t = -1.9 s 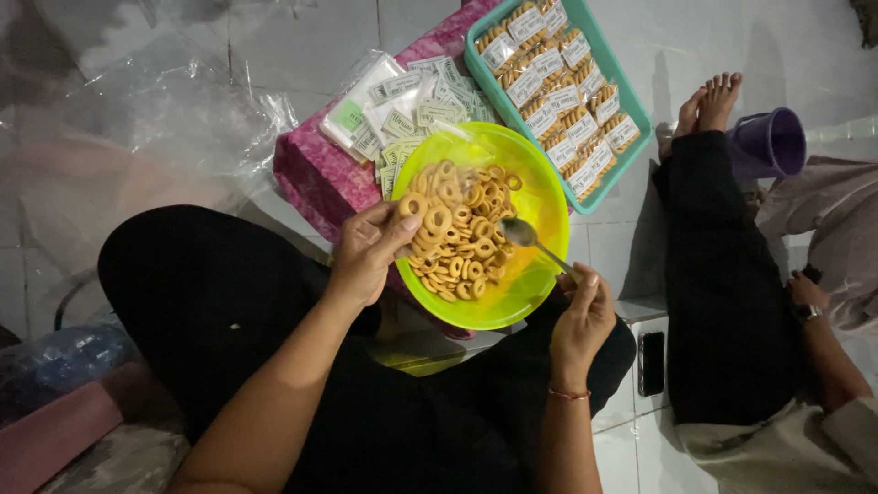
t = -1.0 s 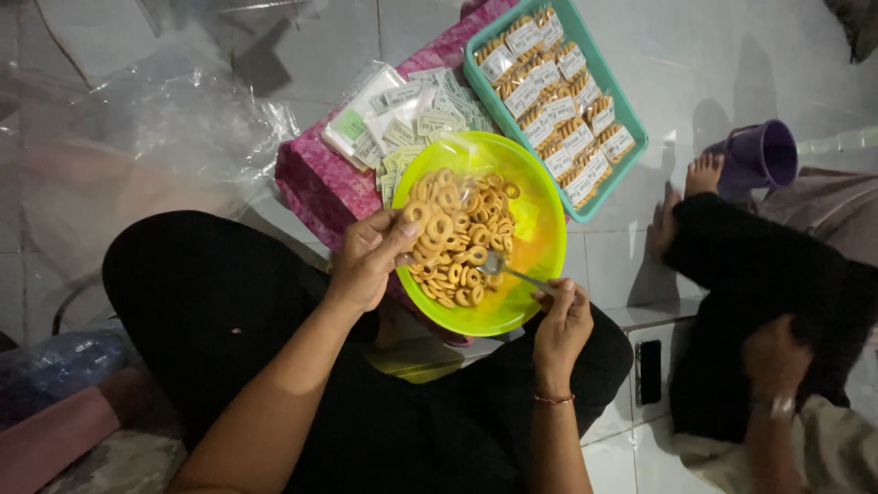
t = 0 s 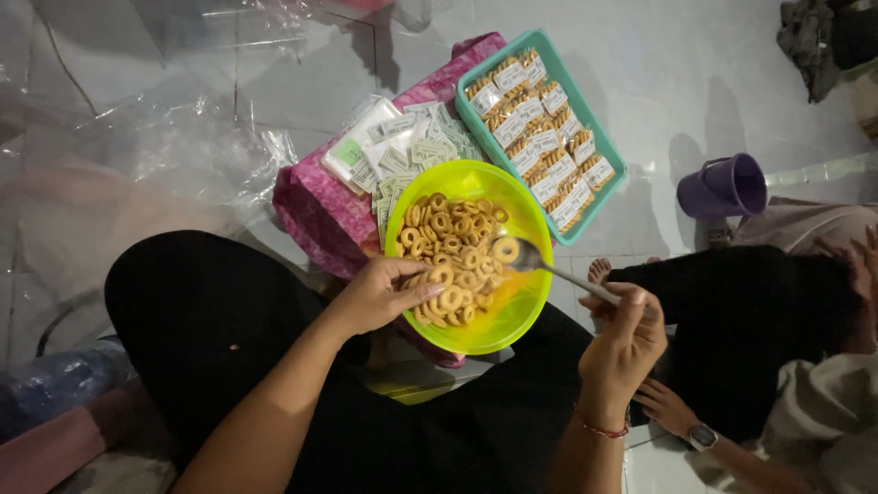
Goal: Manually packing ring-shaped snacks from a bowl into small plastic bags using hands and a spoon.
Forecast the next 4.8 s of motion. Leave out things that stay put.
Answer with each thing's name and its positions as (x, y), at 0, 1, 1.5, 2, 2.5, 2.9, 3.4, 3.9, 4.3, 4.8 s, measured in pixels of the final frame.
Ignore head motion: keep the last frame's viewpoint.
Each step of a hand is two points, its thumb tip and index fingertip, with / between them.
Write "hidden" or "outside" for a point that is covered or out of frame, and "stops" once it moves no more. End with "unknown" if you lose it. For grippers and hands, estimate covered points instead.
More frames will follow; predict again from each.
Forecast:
metal spoon: (562, 274) (533, 369) (508, 453) (520, 354) (518, 338) (517, 327) (515, 314) (499, 283) (489, 285) (539, 293)
small clear bag of ring snacks: (453, 280) (458, 256) (448, 245) (444, 249) (448, 279) (441, 294) (426, 247) (424, 245) (422, 244) (440, 247)
left hand: (434, 292)/(439, 281) (426, 269)/(426, 253) (416, 258)/(417, 248) (426, 270)/(428, 253) (437, 291)/(433, 283) (446, 294)/(445, 288) (420, 261)/(412, 247) (417, 256)/(411, 244) (417, 255)/(406, 245) (423, 258)/(421, 242)
right hand: (645, 291)/(609, 288) outside (584, 360)/(576, 399) (575, 320)/(544, 325) (500, 288)/(489, 273) (472, 285)/(468, 288) (581, 284)/(540, 288) (540, 291)/(525, 288) (527, 285)/(504, 288) (594, 297)/(568, 293)

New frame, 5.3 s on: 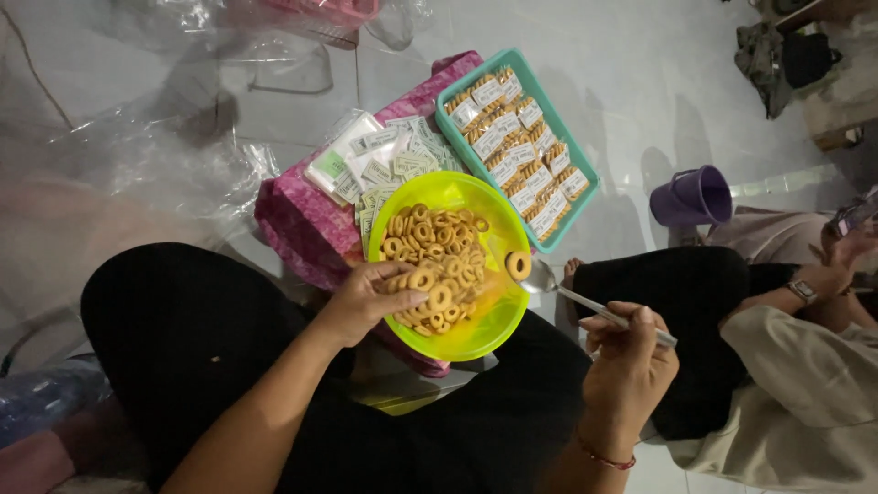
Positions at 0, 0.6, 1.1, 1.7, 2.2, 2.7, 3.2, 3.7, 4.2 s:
metal spoon: (587, 303) (499, 306) (515, 372) (475, 378) hidden hidden hidden hidden (500, 348)
small clear bag of ring snacks: (436, 288) (445, 305) (451, 305) (448, 323) (386, 260) (352, 251) (338, 240) (378, 255) (447, 314)
ring-shaped snack: (517, 265) (440, 299) hidden hidden hidden hidden hidden hidden hidden
left hand: (418, 301)/(423, 284) (431, 329)/(437, 301) (440, 334)/(449, 306) (443, 322)/(447, 319) (379, 248)/(387, 246) (340, 229)/(353, 246) (327, 221)/(339, 237) (371, 243)/(380, 259) (442, 310)/(454, 302)
right hand: (645, 314)/(618, 307) (550, 333)/(533, 325) (533, 307)/(535, 286) (470, 302)/(470, 315) (490, 275)/(474, 293) (417, 169)/(414, 161) (402, 172)/(404, 162) (450, 151)/(451, 134) (482, 281)/(479, 274)

